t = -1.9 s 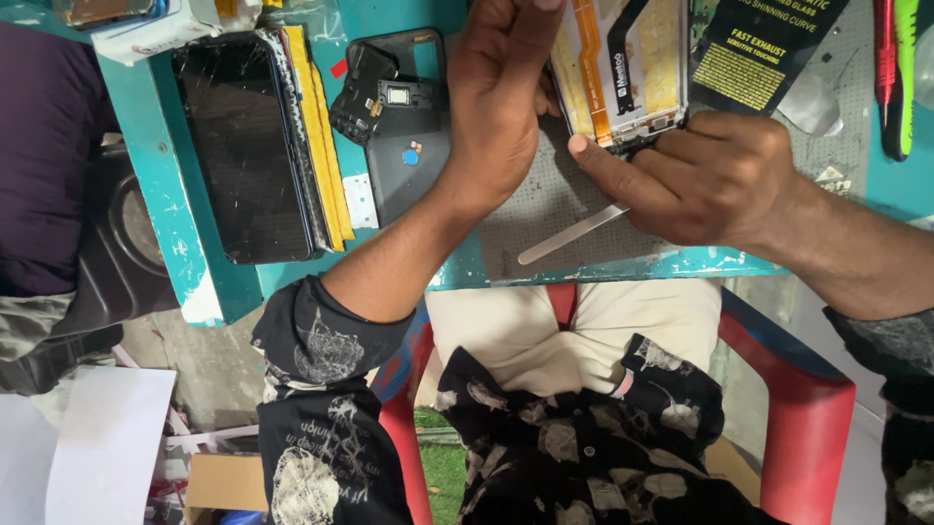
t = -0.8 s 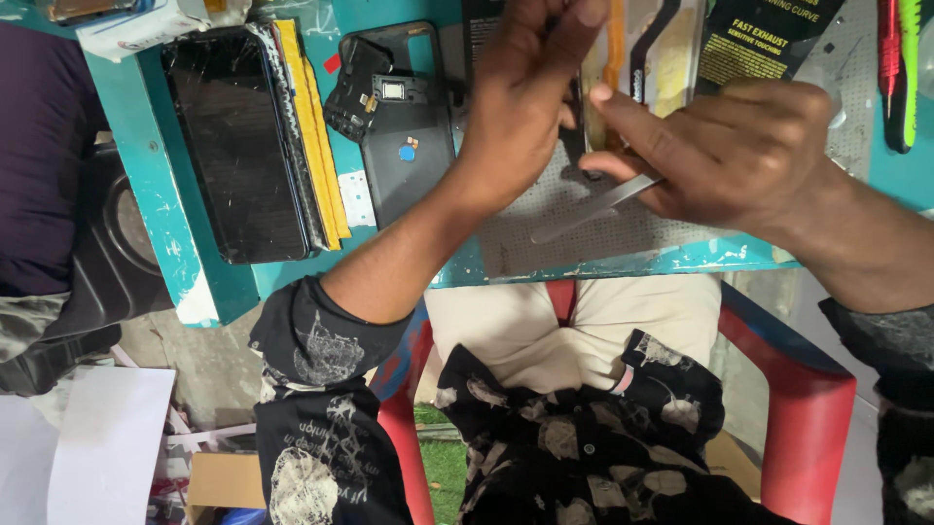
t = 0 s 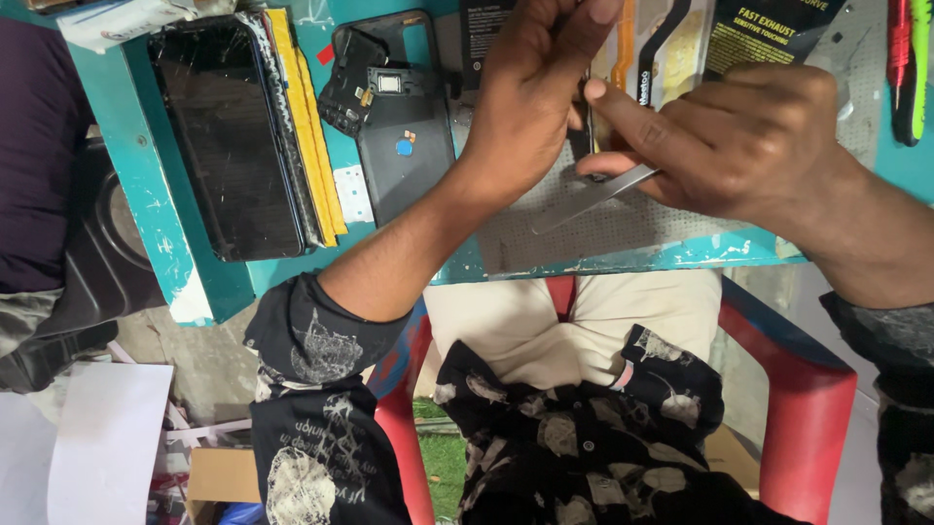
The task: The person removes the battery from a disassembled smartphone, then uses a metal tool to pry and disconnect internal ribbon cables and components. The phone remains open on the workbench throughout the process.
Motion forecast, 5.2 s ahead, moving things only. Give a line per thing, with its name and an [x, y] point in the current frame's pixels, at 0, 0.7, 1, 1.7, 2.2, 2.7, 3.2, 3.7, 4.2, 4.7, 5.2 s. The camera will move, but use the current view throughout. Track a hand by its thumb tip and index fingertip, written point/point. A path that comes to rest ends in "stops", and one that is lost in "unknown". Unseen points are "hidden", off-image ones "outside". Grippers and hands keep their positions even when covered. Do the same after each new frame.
opened smartphone with orange ribbon cable: [651, 32] [638, 28] [640, 21] [650, 16] [640, 17] [632, 16] [616, 7] [616, 14] [621, 16] [620, 20] [615, 8]
metal tweezers: [647, 171] [643, 184] [647, 174] [658, 175] [659, 181] [654, 188] [648, 183] [667, 176] [661, 188] [662, 192] [897, 78]
left hand: [597, 11]/[613, 26] [581, 4]/[602, 19] [582, 7]/[598, 19] [582, 26]/[603, 11] [574, 7]/[587, 20] [558, 2]/[567, 16] outside outside/[537, 3] outside/[540, 36] outside/[530, 34] outside/[524, 21]
right hand: [602, 174]/[597, 91] [591, 177]/[606, 126] [597, 175]/[606, 116] [600, 176]/[611, 105] [607, 183]/[613, 121] [605, 172]/[604, 118] [599, 158]/[593, 100] [626, 142]/[626, 91] [621, 147]/[632, 114] [625, 159]/[637, 117] [819, 60]/[797, 59]

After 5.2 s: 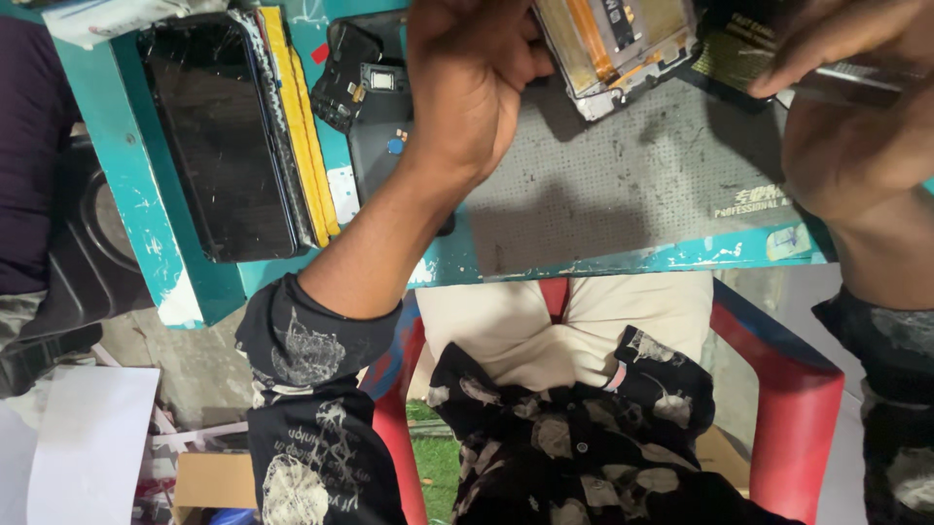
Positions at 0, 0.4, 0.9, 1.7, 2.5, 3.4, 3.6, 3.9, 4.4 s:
opened smartphone with orange ribbon cable: [607, 12] outside outside outside outside outside stops
metal tweezers: [876, 82] [856, 93] [755, 161] [712, 186] [716, 188] [714, 184] [726, 177] [740, 168] [819, 187]
left hand: outside/[519, 24] outside outside outside outside outside/[528, 9] outside/[522, 25] outside/[533, 13] outside/[518, 37]
right hand: [802, 64]/[781, 64] [706, 94]/[741, 42] [636, 160]/[660, 95] [633, 155]/[644, 130] [639, 148]/[650, 127] [638, 147]/[652, 120] [644, 146]/[662, 112] [646, 147]/[662, 104] [681, 193]/[699, 154]

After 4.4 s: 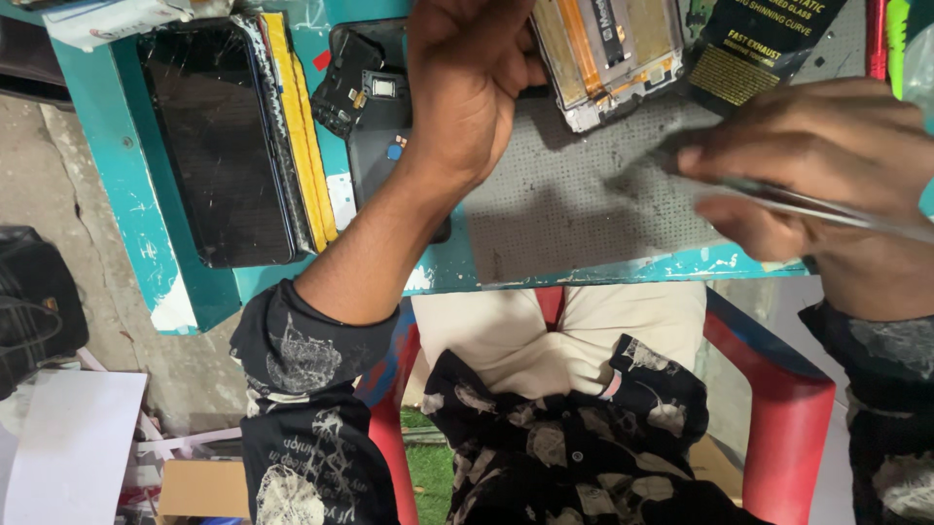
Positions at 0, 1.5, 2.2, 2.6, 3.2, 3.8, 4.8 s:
opened smartphone with orange ribbon cable: [600, 15] outside [610, 8] [621, 16] [637, 1] stops
metal tweezers: [817, 206] [629, 194] stops
left hand: outside/[518, 46] outside outside/[539, 6] [532, 13]/[546, 2] [573, 67]/outside [603, 108]/outside [592, 102]/outside
right hand: [678, 203]/[696, 166] [614, 167]/[606, 114] [613, 187]/[607, 110] [631, 130]/[614, 113] [641, 117]/[641, 101] [642, 114]/[643, 95] [641, 124]/[652, 85]

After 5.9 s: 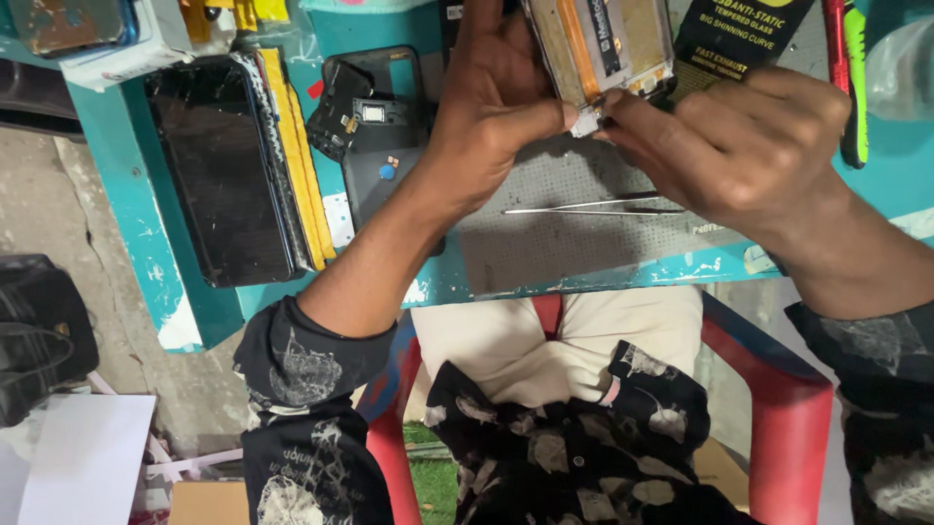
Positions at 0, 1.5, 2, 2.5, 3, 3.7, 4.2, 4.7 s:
opened smartphone with orange ribbon cable: [593, 17] [650, 52] [660, 57] [666, 55] [659, 57] [655, 61] [653, 62] [661, 64]
left hand: [576, 116]/outside [613, 171]/outside [624, 192]/[600, 21] [628, 193]/[614, 27] [614, 190]/[608, 21] [615, 188]/[611, 17] [620, 187]/[607, 11] [620, 188]/[598, 19]
right hand: [615, 140]/[623, 102] [632, 196]/[644, 90] [637, 174]/[662, 72] [648, 160]/[674, 63] [638, 175]/[668, 67] [619, 183]/[659, 61] [630, 171]/[666, 61] [652, 152]/[695, 31]

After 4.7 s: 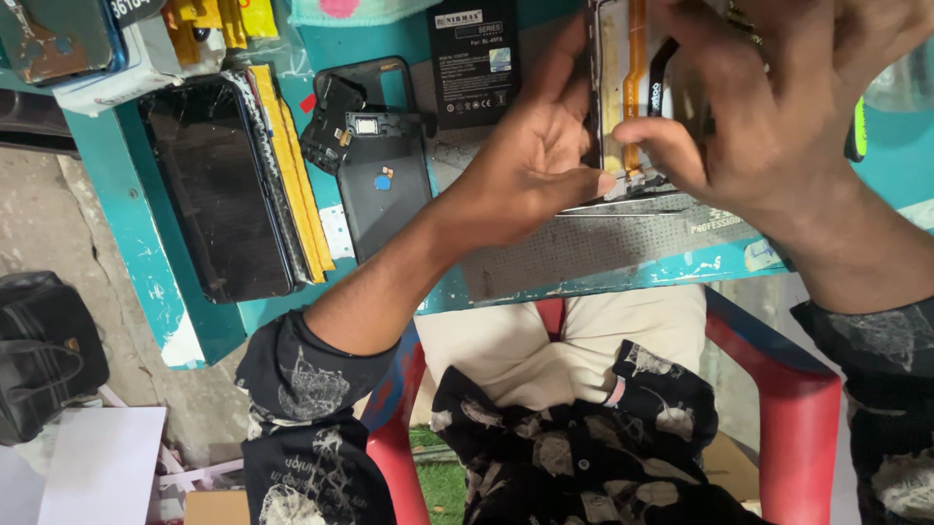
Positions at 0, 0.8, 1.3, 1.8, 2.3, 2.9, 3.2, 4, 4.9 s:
opened smartphone with orange ribbon cable: [649, 61] [596, 23] [600, 27] [606, 29] [606, 30] [609, 35] [612, 37] [600, 38] [608, 38]
left hand: [613, 188]/[585, 18] [580, 144]/outside [583, 144]/outside [584, 145]/outside [584, 147]/outside [589, 151]/outside [588, 150]/outside [586, 144]/outside [570, 154]/outside
right hand: [645, 150]/[683, 26] [644, 132]/outside [625, 143]/outside [614, 138]/[611, 93] [616, 145]/[615, 92] [609, 137]/[629, 50] [609, 135]/[623, 78] [594, 137]/[634, 38] [607, 130]/[637, 34]

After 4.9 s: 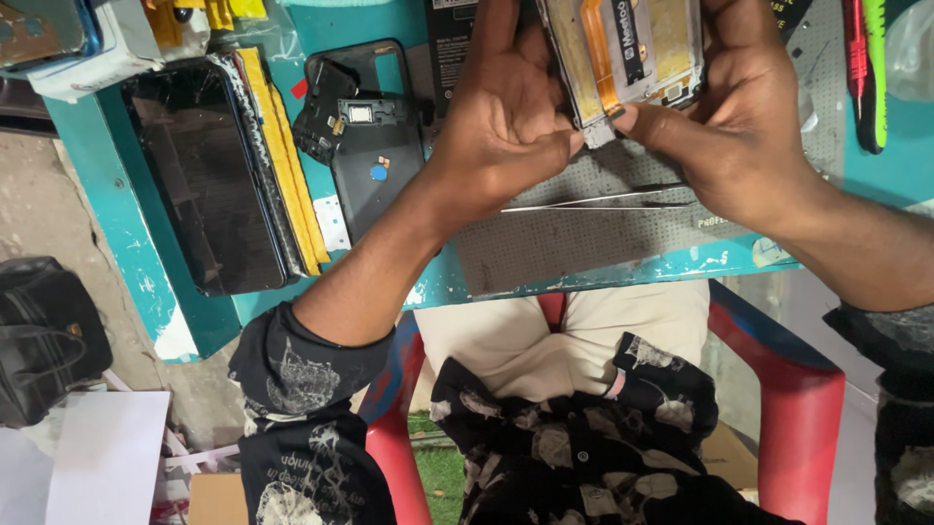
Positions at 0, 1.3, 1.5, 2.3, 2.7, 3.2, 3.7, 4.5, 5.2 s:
opened smartphone with orange ribbon cable: [619, 17] [604, 20] [606, 18] [595, 14] [596, 13] [598, 3] outside outside [585, 56]
metal tweezers: [601, 201] [601, 201] [601, 201] [601, 201] [601, 201] [601, 201] [601, 201] [647, 117] [699, 119]
left hand: [577, 142]/outside [600, 125]/outside [599, 125]/outside [585, 116]/outside [588, 115]/outside [548, 82]/outside outside [406, 12]/outside [594, 90]/[555, 14]
right hand: [616, 117]/[649, 13] [606, 120]/[628, 30] [604, 117]/outside [623, 123]/[617, 71] [624, 115]/[618, 62] [620, 118]/outside [675, 37]/[654, 52] [653, 140]/[691, 119] [692, 29]/outside

